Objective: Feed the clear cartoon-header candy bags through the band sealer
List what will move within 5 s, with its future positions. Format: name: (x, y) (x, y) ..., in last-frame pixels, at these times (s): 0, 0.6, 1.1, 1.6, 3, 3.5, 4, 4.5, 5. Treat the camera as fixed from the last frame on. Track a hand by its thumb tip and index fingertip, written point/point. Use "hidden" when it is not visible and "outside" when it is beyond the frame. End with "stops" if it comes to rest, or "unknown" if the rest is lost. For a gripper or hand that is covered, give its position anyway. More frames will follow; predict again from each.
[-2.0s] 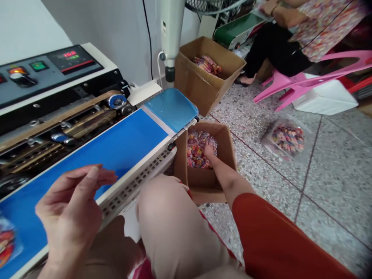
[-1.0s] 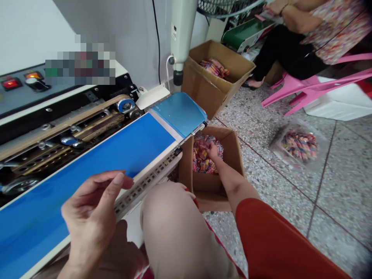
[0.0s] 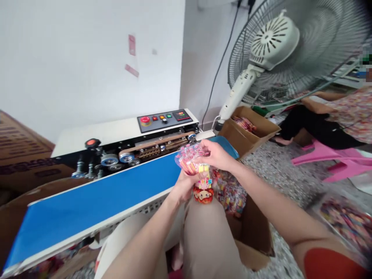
bunch of pink cartoon candy bags: (196, 169) (175, 164) (177, 164) (174, 162) (174, 161) (173, 160) (176, 160) (179, 162) (178, 162)
red-haired cartoon bag of yellow candy: hidden (183, 174) (203, 161) (198, 152) (45, 209) hidden hidden hidden hidden
red-haired cartoon candy bag: hidden hidden hidden hidden (202, 152) (192, 152) (145, 174) (145, 174) hidden
red-haired cartoon candy bag: hidden hidden hidden hidden hidden hidden (204, 150) (170, 164) (119, 184)
left hand: (209, 174)/(205, 164) (183, 163)/(182, 160) (181, 158)/(181, 157) (179, 156)/(177, 155) (182, 160)/(178, 156) (180, 158)/(176, 154) (183, 159)/(180, 155) (187, 161)/(183, 155) (188, 162)/(185, 156)
right hand: (195, 161)/(202, 152) (182, 171)/(190, 165) (205, 155)/(208, 155) (197, 144)/(200, 144) (208, 141)/(209, 147) (192, 146)/(193, 149) (202, 142)/(206, 144) (192, 151)/(190, 155) (194, 152)/(195, 155)

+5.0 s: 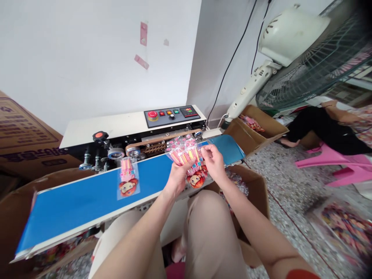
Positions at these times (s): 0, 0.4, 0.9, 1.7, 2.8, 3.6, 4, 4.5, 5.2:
bunch of pink cartoon candy bags: (187, 159) (185, 158) (183, 157) (186, 159) (182, 158) (179, 156) (185, 159) (184, 159) (186, 157)
red-haired cartoon candy bag: hidden (205, 153) (213, 148) (157, 167) (157, 167) hidden hidden hidden hidden
red-haired cartoon candy bag: hidden hidden hidden hidden (199, 153) (87, 196) hidden hidden hidden
red-haired cartoon candy bag: hidden hidden hidden hidden hidden (194, 167) (138, 173) (138, 173) hidden
red-haired cartoon candy bag: hidden hidden hidden hidden hidden hidden (211, 149) (179, 159) (116, 179)
red-haired cartoon candy bag: hidden hidden hidden hidden hidden hidden hidden (190, 162) (166, 167)
left hand: (197, 159)/(193, 153) (195, 158)/(192, 153) (191, 157)/(188, 152) (195, 159)/(191, 153) (194, 157)/(189, 152) (188, 151)/(192, 151) (192, 154)/(191, 153) stops
right hand: (202, 150)/(203, 153) (212, 144)/(212, 147) (219, 138)/(220, 141) (207, 147)/(205, 152) (204, 149)/(204, 153) (193, 156)/(196, 159) (215, 141)/(216, 142) (193, 154)/(194, 157) (201, 144)/(197, 148)

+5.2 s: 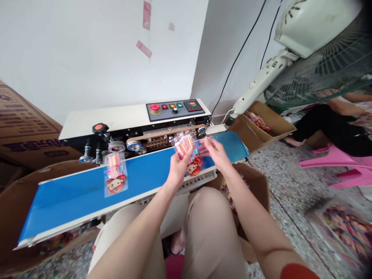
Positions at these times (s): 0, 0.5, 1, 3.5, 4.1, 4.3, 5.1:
bunch of multicolored cartoon candy bags: hidden hidden hidden (241, 192) (258, 180) (257, 181) (220, 172)
red-haired cartoon candy bag: (166, 163) (147, 167) (147, 167) hidden hidden hidden hidden
left hand: (193, 149)/(193, 149) (192, 150)/(192, 152) (192, 147)/(197, 150) (207, 176)/(206, 173) (227, 181)/(225, 177) (250, 189)/(240, 164) (231, 181)/(223, 166)
right hand: (203, 140)/(199, 144) (217, 139)/(218, 142) (193, 161)/(193, 159) (242, 190)/(242, 187) (264, 172)/(265, 175) (273, 170)/(275, 174) (243, 149)/(239, 145)

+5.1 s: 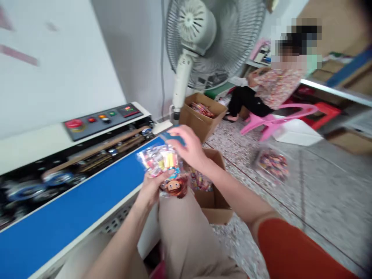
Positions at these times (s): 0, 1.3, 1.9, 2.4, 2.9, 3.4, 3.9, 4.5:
bunch of multicolored cartoon candy bags: (164, 168) (131, 166) (132, 169) (119, 165) (127, 164) (126, 168) (128, 167) (131, 167)
brown-haired cartoon candy bag: hidden (144, 167) (162, 145) (124, 169) (53, 212) (53, 212) hidden hidden
red-haired cartoon bag of yellow candy: hidden hidden (147, 170) (139, 166) (156, 147) (116, 172) (27, 227) (27, 227)
brown-haired cartoon candy bag: hidden hidden hidden hidden hidden (151, 150) (121, 170) (66, 205)
left hand: (173, 171)/(168, 161) (140, 166)/(139, 159) (136, 165)/(135, 160) (128, 163)/(125, 158) (133, 163)/(131, 158) (134, 163)/(132, 158) (134, 162)/(133, 158) (136, 162)/(136, 159)
right hand: (169, 141)/(168, 138) (151, 156)/(155, 159) (164, 133)/(169, 137) (143, 153)/(147, 154) (159, 137)/(160, 138) (155, 141)/(157, 146) (145, 143)/(147, 146) (158, 142)/(160, 145)

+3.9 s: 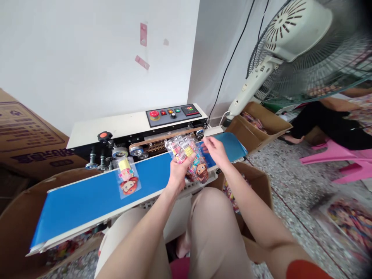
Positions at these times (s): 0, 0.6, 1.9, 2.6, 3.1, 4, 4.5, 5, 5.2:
bunch of multicolored cartoon candy bags: (187, 157) (189, 158) (189, 158) (190, 158) (193, 159) (191, 159) (192, 158) (191, 165) (192, 164)
brown-haired cartoon candy bag: (181, 158) (144, 171) hidden hidden hidden hidden hidden hidden hidden
brown-haired cartoon candy bag: hidden (208, 150) (129, 177) (129, 177) hidden hidden hidden hidden hidden
brown-haired cartoon candy bag: hidden hidden (216, 145) (169, 160) (169, 160) hidden hidden hidden hidden
brown-haired cartoon candy bag: hidden hidden hidden hidden hidden (210, 144) (203, 152) (161, 165) (161, 165)
brown-haired cartoon candy bag: hidden hidden hidden hidden hidden hidden hidden (215, 145) (208, 145)
right hand: (202, 140)/(200, 143) (215, 143)/(213, 146) (219, 139)/(220, 142) (212, 143)/(212, 146) (204, 140)/(203, 142) (221, 142)/(219, 143) (207, 137)/(207, 139) (213, 141)/(216, 146) (208, 141)/(211, 144)

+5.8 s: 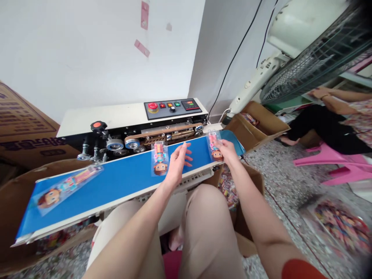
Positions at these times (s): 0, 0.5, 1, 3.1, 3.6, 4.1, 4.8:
bunch of pink and yellow candy bags: hidden hidden hidden (234, 190) (236, 187) (228, 180) (195, 155)
brown-haired cartoon candy bag: (215, 147) (186, 163) (186, 163) hidden hidden hidden hidden
left hand: (186, 144)/(191, 145) (182, 144)/(186, 149) (194, 150)/(195, 155) unknown
right hand: (209, 141)/(213, 145) (218, 158)/(217, 156) (245, 200)/(247, 203) (227, 191)/(238, 193) (230, 189)/(237, 191) unknown

